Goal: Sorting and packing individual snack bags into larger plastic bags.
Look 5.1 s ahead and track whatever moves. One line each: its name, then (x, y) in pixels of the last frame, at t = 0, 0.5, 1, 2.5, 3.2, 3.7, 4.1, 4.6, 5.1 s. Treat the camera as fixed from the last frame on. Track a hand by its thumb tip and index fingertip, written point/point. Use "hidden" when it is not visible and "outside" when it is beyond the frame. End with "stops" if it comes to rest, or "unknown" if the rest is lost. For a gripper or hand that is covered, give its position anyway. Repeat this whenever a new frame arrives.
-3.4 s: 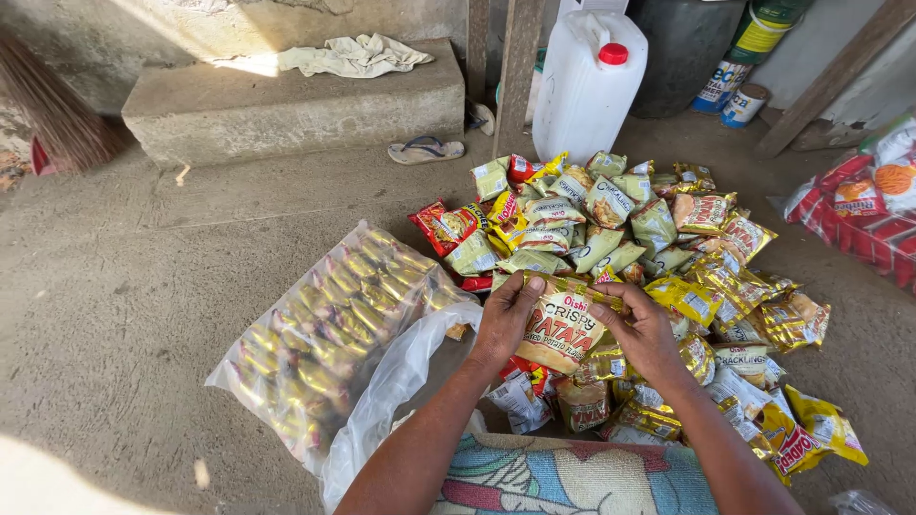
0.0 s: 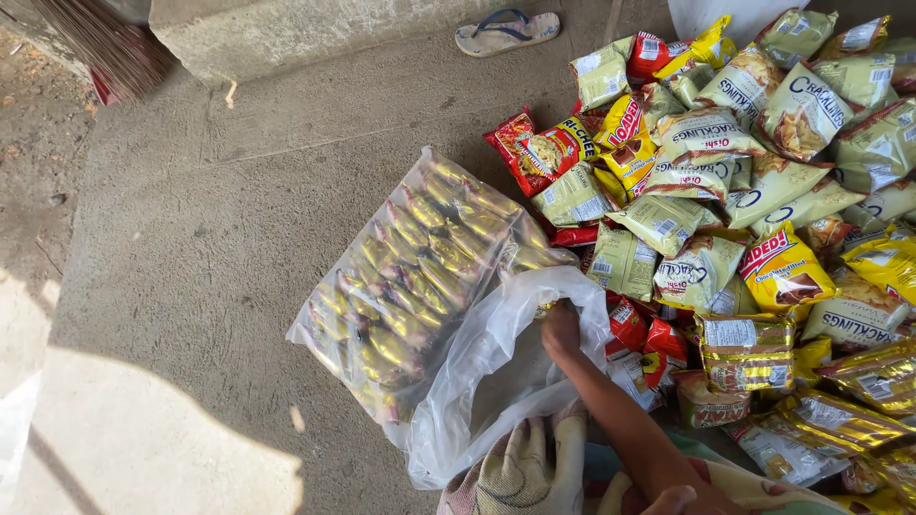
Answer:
gold Crispy Patata snack packets: (746, 352) (746, 352) (746, 352) (730, 360) (765, 377) (762, 409) (761, 412) (744, 416) (762, 423)
right hand: (551, 313)/(554, 293) (532, 303)/(540, 289) (520, 320)/(524, 307) (706, 408)/(692, 391) (853, 445)/(914, 421) outside outside (892, 499)/(892, 469) (896, 510)/(911, 504)

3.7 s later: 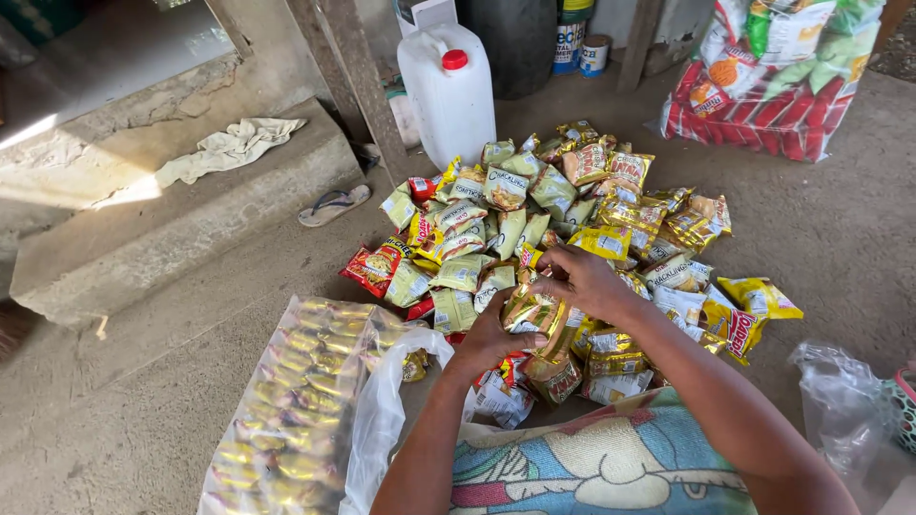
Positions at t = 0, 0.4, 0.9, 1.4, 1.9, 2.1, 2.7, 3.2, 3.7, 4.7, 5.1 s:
gold Crispy Patata snack packets: (540, 315) (541, 317) (539, 327) (546, 324) (513, 313) (515, 309) (520, 309) (499, 288) (504, 299) (504, 286) (516, 296)
left hand: (546, 343)/(522, 291) (543, 351)/(525, 299) (512, 303)/(511, 292) (540, 337)/(521, 293) (480, 284)/(478, 279) (476, 279)/(478, 277) (468, 276)/(475, 285) (434, 273)/(439, 263) (438, 274)/(448, 279) (491, 295)/(477, 266) (500, 308)/(489, 272)
right hand: (534, 288)/(545, 269) (530, 273)/(541, 267) (522, 276)/(525, 269) (518, 276)/(533, 277) (534, 280)/(532, 265) (531, 281)/(533, 271) (536, 271)/(539, 269) (510, 315)/(513, 257) (505, 326)/(502, 274) (527, 265)/(521, 246) (538, 258)/(536, 258)

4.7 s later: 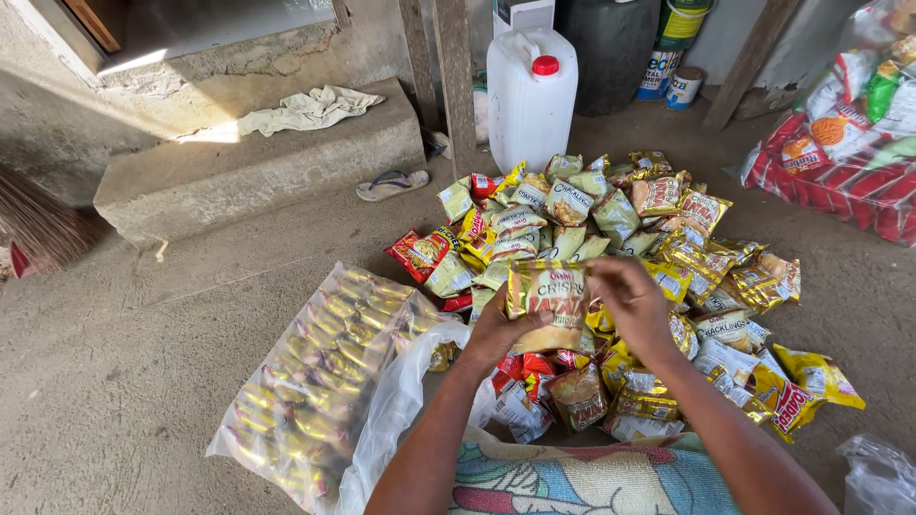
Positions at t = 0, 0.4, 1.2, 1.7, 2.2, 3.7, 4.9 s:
gold Crispy Patata snack packets: (548, 305) (557, 317) (579, 309) (582, 307) (576, 302) (546, 313) (549, 295)
left hand: (545, 313)/(532, 281) (552, 328)/(544, 290) (519, 292)/(536, 290) (527, 300)/(528, 293) (506, 286)/(506, 288) (474, 273)/(477, 283) (487, 278)/(485, 287)
right hand: (586, 290)/(583, 271) (596, 286)/(593, 285) (610, 278)/(614, 280) (620, 266)/(621, 271) (624, 262)/(626, 271) (589, 285)/(599, 298) (605, 275)/(602, 287)

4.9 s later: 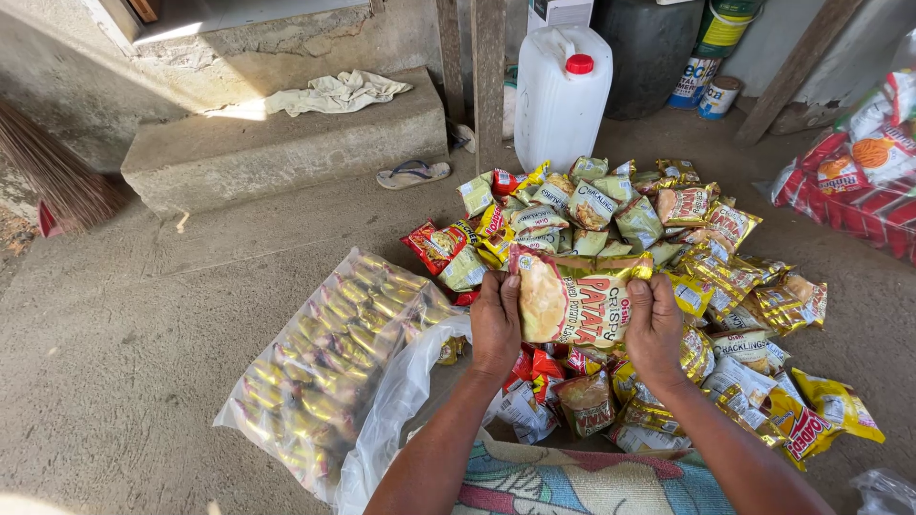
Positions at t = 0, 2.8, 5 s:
gold Crispy Patata snack packets: (575, 299) (429, 403) hidden
right hand: (637, 283)/(632, 296) (429, 406)/(432, 392) (413, 405)/(408, 388)

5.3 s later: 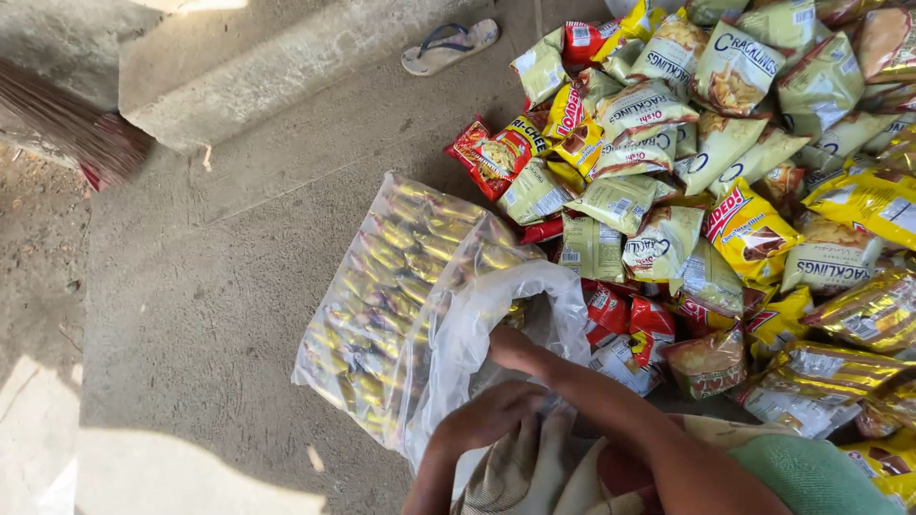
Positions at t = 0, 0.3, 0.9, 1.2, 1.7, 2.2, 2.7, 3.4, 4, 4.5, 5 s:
gold Crispy Patata snack packets: (706, 363) (706, 363) (706, 363) (706, 363) (706, 363) (706, 363) (706, 363) (706, 363) (706, 363) (727, 379) (714, 374)
large clear plastic bag of gold packets: (432, 318) (426, 320) (424, 321) (413, 328) (413, 323) (428, 325) (436, 326) (429, 321) (404, 322) stops
left hand: (542, 413)/(548, 394) (508, 391)/(483, 362) (501, 410)/(485, 384) (471, 367)/(448, 360) (497, 376)/(474, 341) (492, 352)/(452, 310) (496, 357)/(471, 327) (502, 367)/(482, 328) outside (800, 429)/(808, 363) (749, 439)/(754, 368)
right hand: (477, 344)/(470, 332) (483, 347)/(475, 336) (475, 334)/(471, 323) (500, 338)/(487, 313) (535, 358)/(534, 346) (525, 352)/(510, 338) (515, 363)/(493, 333) (517, 342)/(496, 318) (790, 333)/(781, 327) (725, 358)/(718, 349) (723, 358)/(723, 354)

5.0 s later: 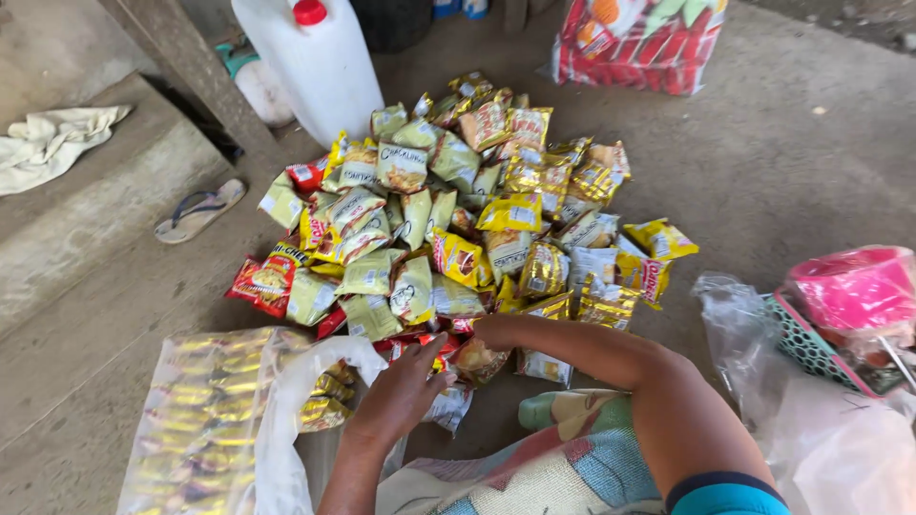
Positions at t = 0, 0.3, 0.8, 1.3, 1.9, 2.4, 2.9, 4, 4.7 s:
gold Crispy Patata snack packets: (479, 359) (445, 346) (415, 358) (427, 337) (404, 362) (389, 387) (395, 348) (373, 322) (368, 319)
left hand: (451, 378)/(441, 334) (458, 367)/(436, 310) (424, 326)/(395, 299) (416, 324)/(404, 291) (341, 288)/(362, 287) (338, 288)/(351, 296) (381, 318)/(386, 296) (318, 290)/(324, 312) (327, 289)/(343, 301)
right hand: (491, 347)/(491, 344) (465, 337)/(458, 334) (471, 331)/(448, 302) (481, 265)/(483, 262) (458, 315)/(453, 310) (436, 351)/(450, 353) (465, 284)/(454, 282) (435, 345)/(450, 345) (449, 339)/(470, 347)

